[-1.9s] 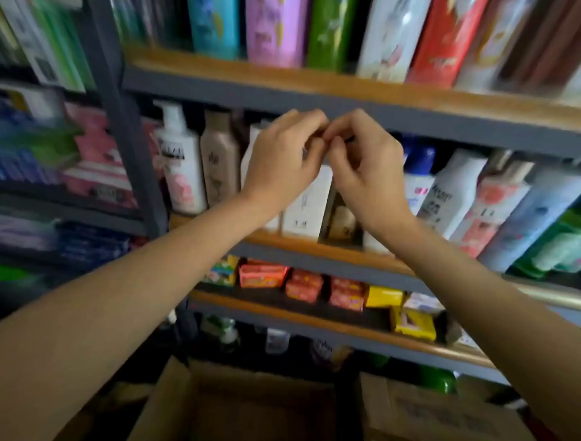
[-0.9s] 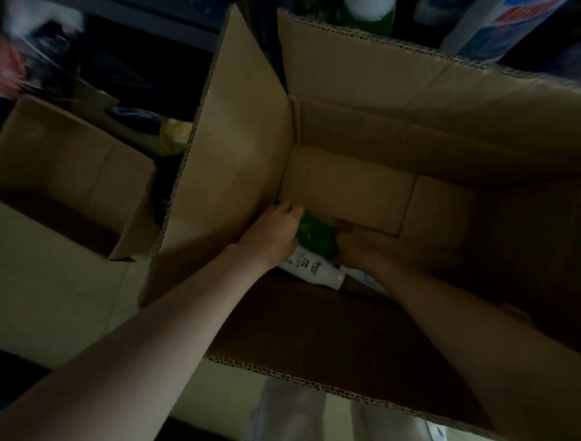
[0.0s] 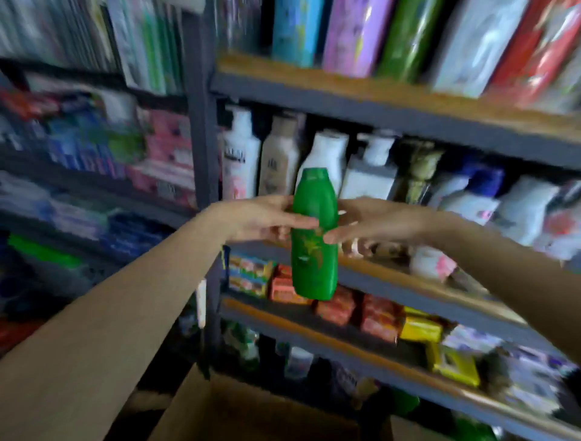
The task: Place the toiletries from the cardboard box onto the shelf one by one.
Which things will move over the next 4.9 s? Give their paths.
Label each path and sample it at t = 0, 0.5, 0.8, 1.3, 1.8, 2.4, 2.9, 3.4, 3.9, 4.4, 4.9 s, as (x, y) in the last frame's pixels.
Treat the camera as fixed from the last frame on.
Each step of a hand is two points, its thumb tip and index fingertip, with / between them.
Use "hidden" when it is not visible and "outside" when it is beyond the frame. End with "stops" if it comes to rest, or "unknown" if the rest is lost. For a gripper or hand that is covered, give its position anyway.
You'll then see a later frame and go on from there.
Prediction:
bright green shampoo bottle: (315, 234) outside outside (415, 16) (419, 7) hidden hidden hidden outside stops
white Pantene bottle with blue label: outside outside outside outside outside outside outside (271, 373) (423, 149) outside outside
left hand: (314, 229)/(321, 222) outside outside (363, 64)/(376, 32) (367, 61)/(375, 51) (225, 420)/(232, 399) outside (265, 388)/(267, 373) (407, 98)/(424, 88) outside outside/(577, 66)
right hand: (318, 243)/(310, 234) (411, 12)/outside (403, 33)/(407, 20) (392, 63)/(420, 41) (406, 53)/(431, 25) (252, 430)/(252, 423) outside (276, 343)/(285, 346) (402, 171)/(411, 131) outside outside

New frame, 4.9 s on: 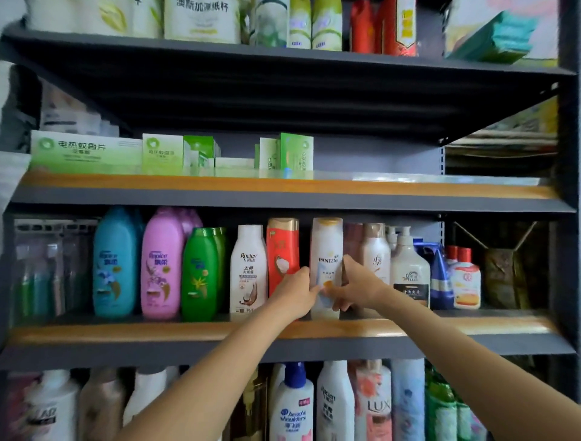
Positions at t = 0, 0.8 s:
left hand: (320, 283)/(311, 279) (307, 302)/(312, 272)
right hand: (318, 289)/(331, 274) (313, 277)/(320, 256)

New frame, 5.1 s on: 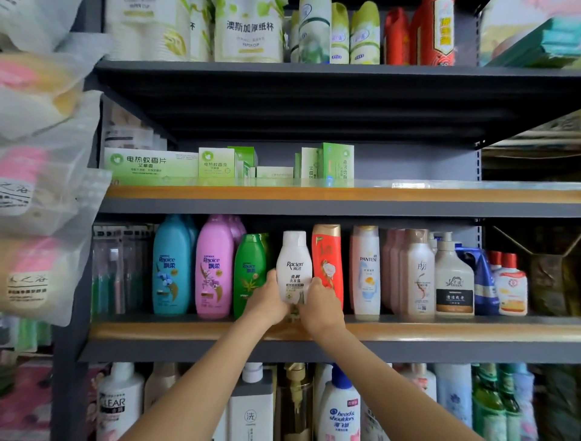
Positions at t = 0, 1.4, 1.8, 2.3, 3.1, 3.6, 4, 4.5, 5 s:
red shampoo bottle with gold cap: (328, 265) (332, 270) (342, 267) (335, 266) (341, 267) (336, 268) (339, 268) (337, 274) (336, 272)
left hand: (292, 302)/(282, 275) (327, 296)/(320, 276) (343, 295)/(331, 270) (339, 297)/(331, 279) (330, 290)/(329, 278) (324, 291)/(318, 277) (323, 299)/(317, 286) (305, 287)/(295, 291) (309, 288)/(302, 288)
right hand: (306, 300)/(310, 288) (328, 292)/(339, 282) (342, 292)/(345, 273) (328, 299)/(333, 285) (335, 296)/(339, 293) (332, 301)/(333, 292) (337, 303)/(337, 293) (326, 297)/(341, 287) (313, 303)/(339, 286)

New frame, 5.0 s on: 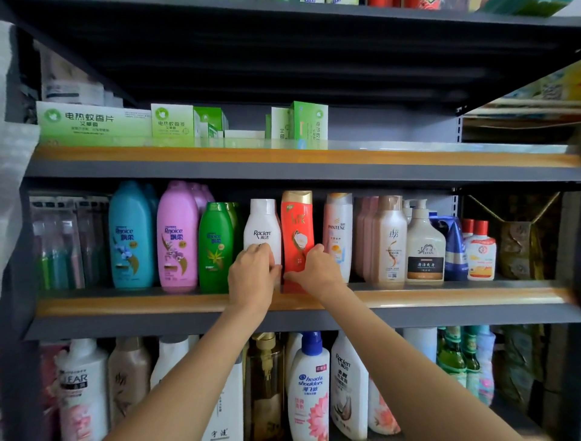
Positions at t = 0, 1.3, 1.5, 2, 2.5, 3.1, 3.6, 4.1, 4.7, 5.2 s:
white Pantene bottle with blue label: (338, 235) (343, 232) (333, 230) (322, 217) (299, 239) (290, 240) (309, 244) (346, 225) (335, 236) (337, 240)
left hand: (278, 258)/(270, 258) (326, 265)/(321, 240) (330, 267)/(314, 230) (328, 243)/(308, 223) (320, 252)/(285, 238) (310, 252)/(277, 238) (329, 256)/(296, 243) (360, 244)/(328, 227) (340, 259)/(320, 241) (304, 261)/(281, 246)
right hand: (283, 274)/(310, 256) (336, 254)/(348, 239) (321, 248)/(338, 230) (309, 237)/(330, 201) (321, 234)/(355, 210) (328, 234)/(359, 209) (332, 227)/(356, 207) (330, 231)/(356, 218) (323, 260)/(344, 249) (327, 254)/(351, 249)

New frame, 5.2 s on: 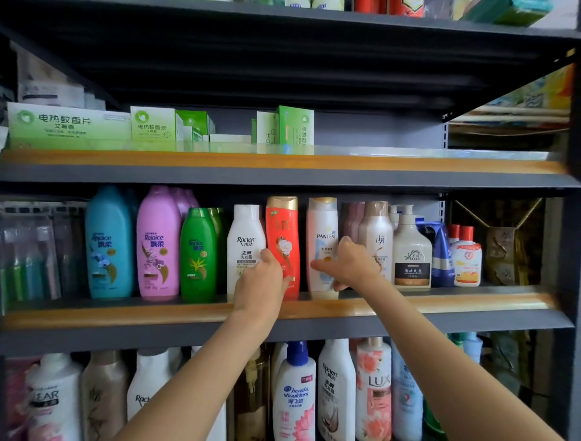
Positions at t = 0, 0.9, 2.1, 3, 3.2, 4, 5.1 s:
bright green shampoo bottle: (199, 255) (199, 255) (199, 255) (199, 244) (201, 246) (160, 256) (186, 256)
olive green shampoo bottle: (217, 235) (217, 235) (217, 235) hidden hidden (204, 238) (207, 239)
left hand: (289, 268)/(266, 253) (325, 269)/(321, 254) (328, 276)/(327, 254) (181, 267)/(171, 250) (193, 266)/(182, 255) (151, 263)/(155, 255) (177, 265)/(183, 252)
right hand: (313, 261)/(337, 256) (366, 234)/(396, 224) (339, 257)/(337, 235) (187, 269)/(213, 230) (194, 268)/(217, 234) (202, 245)/(206, 199) (194, 275)/(204, 282)

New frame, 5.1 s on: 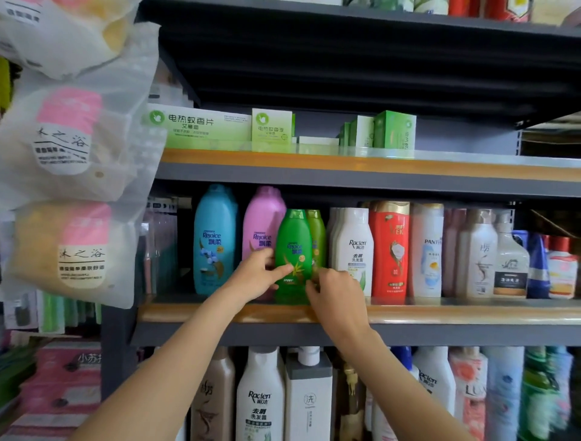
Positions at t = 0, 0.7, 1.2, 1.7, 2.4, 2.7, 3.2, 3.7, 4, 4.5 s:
bright green shampoo bottle: (293, 256) (312, 254) stops
pink Rejoice shampoo bottle: (261, 233) (261, 233) (263, 238) (259, 238) (210, 242) (211, 238) (211, 240) (232, 240) (264, 237) (268, 237)
left hand: (290, 265)/(289, 253) (307, 281)/(297, 271) (246, 258)/(241, 239) (257, 264)/(240, 244) (233, 266)/(182, 243) (233, 266)/(183, 243) (234, 269)/(187, 251) (233, 267)/(207, 251) (260, 266)/(242, 253) (256, 261)/(245, 248)
right hand: (311, 275)/(317, 283) (322, 270)/(332, 267) (264, 261)/(283, 228) (262, 266)/(281, 236) (247, 244)/(275, 201) (259, 241)/(271, 195) (245, 247)/(276, 201) (255, 259)/(257, 241) (266, 262)/(282, 241) (280, 255)/(284, 241)

